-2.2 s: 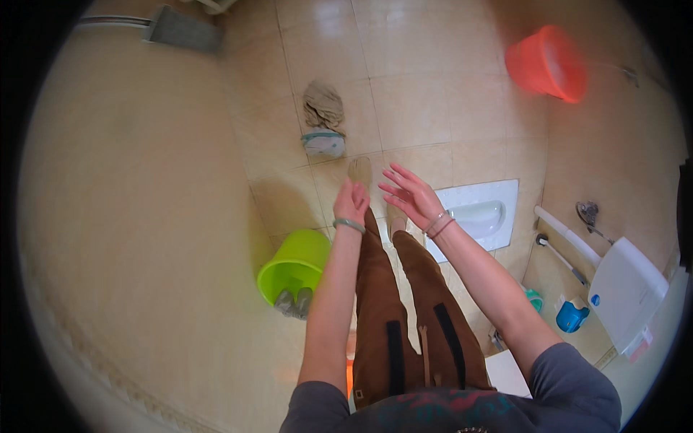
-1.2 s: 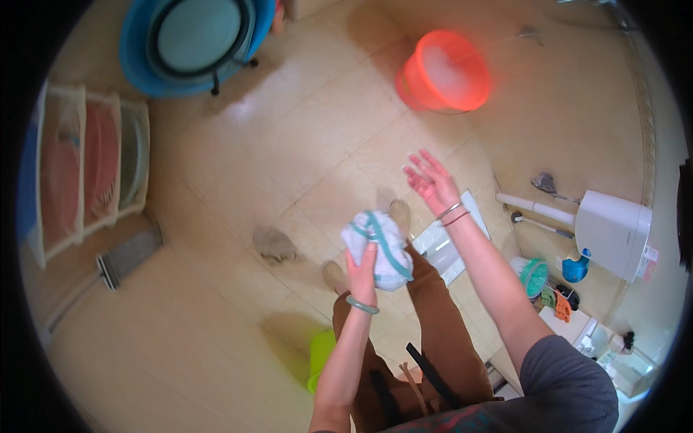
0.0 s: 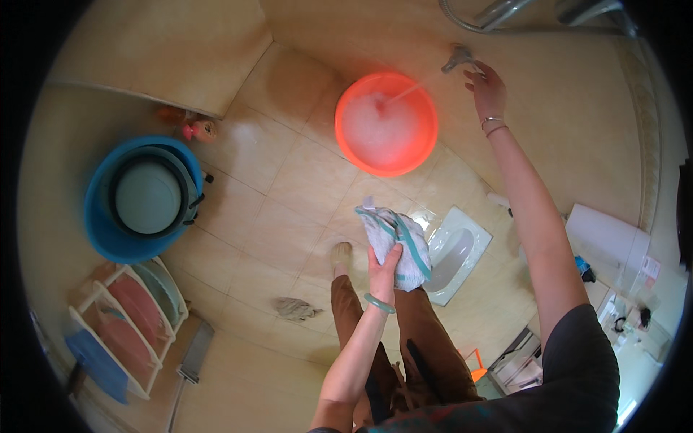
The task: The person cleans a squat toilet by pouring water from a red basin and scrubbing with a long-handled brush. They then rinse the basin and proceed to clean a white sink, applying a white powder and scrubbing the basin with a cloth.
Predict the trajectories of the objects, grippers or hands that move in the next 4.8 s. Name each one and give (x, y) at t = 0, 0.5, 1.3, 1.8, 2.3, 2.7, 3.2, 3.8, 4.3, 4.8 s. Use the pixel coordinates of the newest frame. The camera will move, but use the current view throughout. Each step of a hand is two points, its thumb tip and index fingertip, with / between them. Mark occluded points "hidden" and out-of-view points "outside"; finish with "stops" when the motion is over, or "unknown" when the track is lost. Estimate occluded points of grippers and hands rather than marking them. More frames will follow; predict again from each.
white cloth with teal stripes: (397, 245) (401, 262) (536, 391) (559, 402) (566, 401) (578, 389) (590, 370) (598, 335) (597, 323) (597, 322)
small metal tap handle: (475, 65) (449, 53) (449, 53) (449, 53) hidden hidden hidden hidden hidden hidden
left hand: (398, 245)/(387, 235) (394, 260)/(387, 248) (538, 373)/(535, 365) (556, 391)/(558, 388) (569, 391)/(561, 393) (585, 384)/(583, 382) (593, 355)/(592, 349) (594, 329)/(593, 331) (594, 317)/(596, 317) (593, 319)/(593, 319)
right hand: (473, 72)/(474, 60) (429, 178)/(428, 167) (551, 388)/(549, 383) (559, 404)/(558, 398) (564, 403)/(566, 397) (566, 394)/(570, 383) (592, 372)/(592, 369) (604, 319)/(609, 316) (601, 304)/(605, 299) (602, 303)/(605, 299)

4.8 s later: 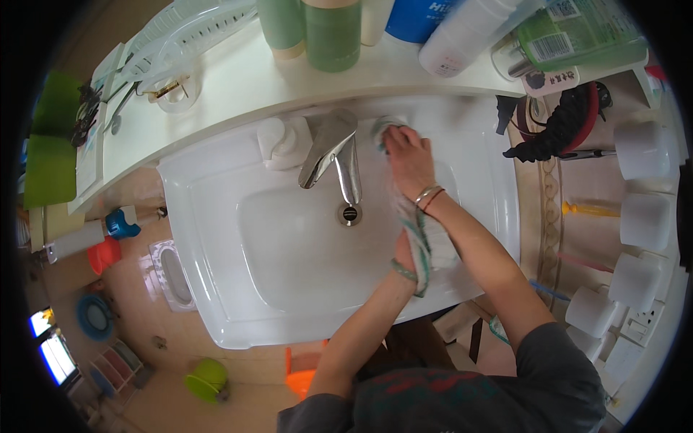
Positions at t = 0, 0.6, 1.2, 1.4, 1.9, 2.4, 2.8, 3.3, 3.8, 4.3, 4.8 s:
white cloth with teal stripes: (418, 225) (440, 240) (429, 245) (409, 226) (431, 235) (445, 248) (423, 228) (460, 238) (439, 234) (482, 261) (486, 254)
left hand: (415, 221)/(430, 215) (432, 243)/(443, 239) (413, 234)/(430, 225) (390, 205)/(407, 194) (418, 218)/(426, 211) (433, 231)/(436, 224) (410, 214)/(421, 207) (457, 224)/(462, 220) (431, 232)/(438, 225) (482, 261)/(487, 254) (480, 249)/(488, 248)
right hand: (395, 155)/(391, 136) (415, 178)/(409, 160) (415, 182)/(407, 163) (390, 159)/(381, 142) (411, 166)/(404, 149) (423, 179)/(418, 161) (397, 151)/(391, 131) (457, 177)/(456, 155) (432, 167)/(430, 148) (484, 209)/(485, 189) (482, 196)/(485, 180)

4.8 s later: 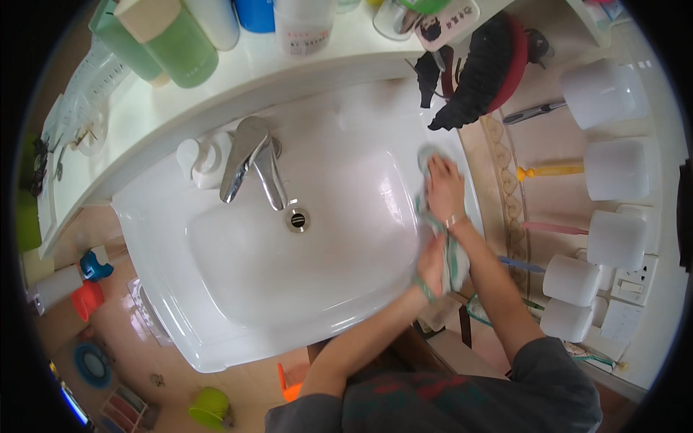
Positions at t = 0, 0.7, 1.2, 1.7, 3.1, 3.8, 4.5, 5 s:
white cloth with teal stripes: (446, 238) (453, 299) (335, 364) (443, 281) (290, 233) (391, 196) (371, 202) (371, 207)
left hand: (438, 234)/(447, 232) (450, 304)/(461, 301) (329, 354)/(348, 353) (434, 268)/(449, 267) (278, 250)/(283, 238) (341, 216)/(350, 206) (338, 229)/(347, 216) (348, 232)/(359, 218)
right hand: (431, 179)/(431, 162) (450, 256)/(450, 238) (294, 332)/(282, 324) (416, 231)/(408, 223) (300, 179)/(301, 185) (379, 161)/(386, 163) (348, 168)/(352, 168) (361, 160)/(363, 163)

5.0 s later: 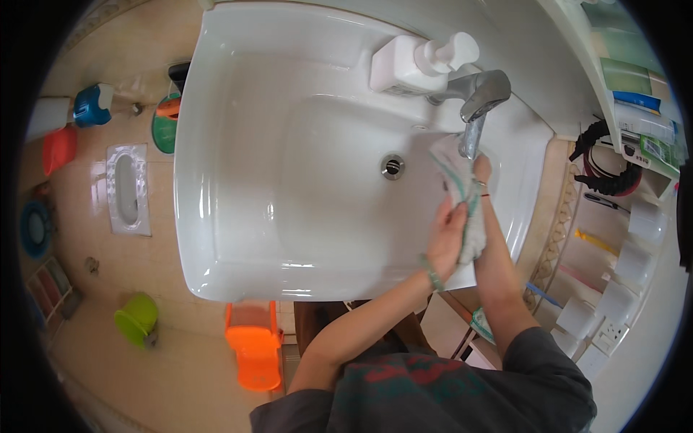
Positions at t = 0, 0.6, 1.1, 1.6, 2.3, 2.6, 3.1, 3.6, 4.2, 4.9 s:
white cloth with teal stripes: (462, 193) (392, 193) (343, 181) (352, 186) (337, 196) (325, 236) (328, 226) (298, 201) (334, 288) (308, 275)
left hand: (464, 205)/(466, 198) (393, 219)/(399, 206) (341, 188)/(349, 170) (347, 182)/(354, 165) (341, 200)/(349, 185) (343, 237)/(347, 219) (336, 223)/(346, 203) (312, 223)/(318, 200) (342, 281)/(347, 264) (314, 287)/(314, 265)
right hand: (460, 148)/(456, 151) (406, 128)/(416, 119) (323, 88)/(324, 71) (317, 105)/(308, 91) (290, 109)/(276, 104) (268, 163)/(253, 159) (257, 140)/(246, 136) (255, 110)/(241, 104) (260, 232)/(247, 233) (234, 191)/(227, 186)

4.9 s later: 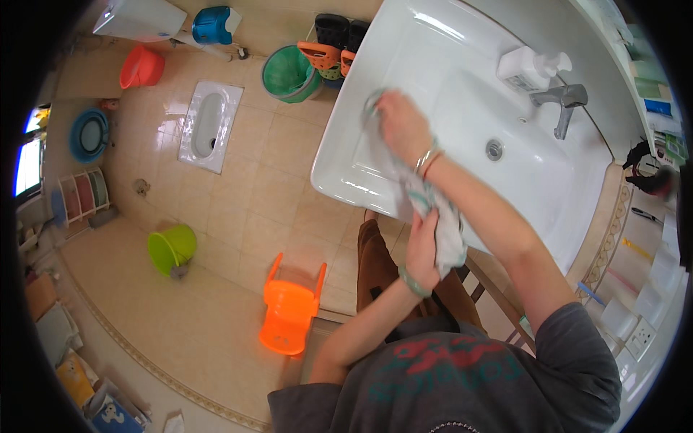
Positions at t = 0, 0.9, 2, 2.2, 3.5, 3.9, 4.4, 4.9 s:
white cloth with teal stripes: (430, 200) (447, 249) (451, 232) (458, 166) (447, 106) (459, 151) (463, 199) (473, 235)
left hand: (434, 210)/(435, 196) (441, 239)/(459, 239) (462, 232)/(462, 223) (470, 172)/(472, 171) (472, 114)/(464, 105) (479, 168)/(474, 160) (479, 202)/(473, 194) (489, 241)/(480, 229)
right hand: (386, 113)/(380, 108) (379, 194)/(369, 192) (427, 157)/(434, 152) (466, 108)/(473, 108) (461, 86)/(458, 84) (455, 105)/(460, 105) (446, 132)/(450, 126) (432, 182)/(428, 171)

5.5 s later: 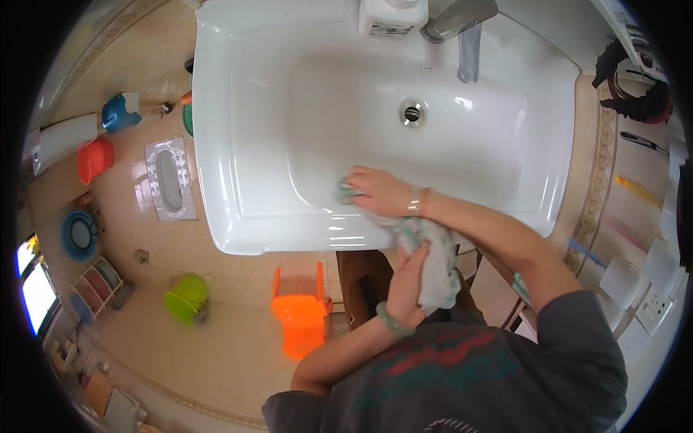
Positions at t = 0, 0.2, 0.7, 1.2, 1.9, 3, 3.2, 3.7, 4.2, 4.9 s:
white cloth with teal stripes: (419, 238) (492, 229) (486, 223) (481, 224) (437, 199) (481, 166) (506, 204) (515, 202) (507, 211) (505, 206)
left hand: (433, 244)/(436, 231) (488, 233)/(495, 229) (488, 230)/(492, 224) (479, 228)/(486, 225) (439, 202)/(450, 194) (479, 162)/(487, 157) (509, 209)/(515, 205) (518, 206)/(517, 197) (517, 222)/(515, 215) (522, 241)/(514, 216)
right hand: (357, 199)/(352, 189) (454, 188)/(447, 179) (445, 181)/(440, 171) (442, 187)/(431, 184) (396, 139)/(388, 129) (456, 106)/(445, 98) (482, 152)/(476, 143) (499, 157)/(493, 149) (493, 163)/(487, 158) (490, 153)/(482, 142)

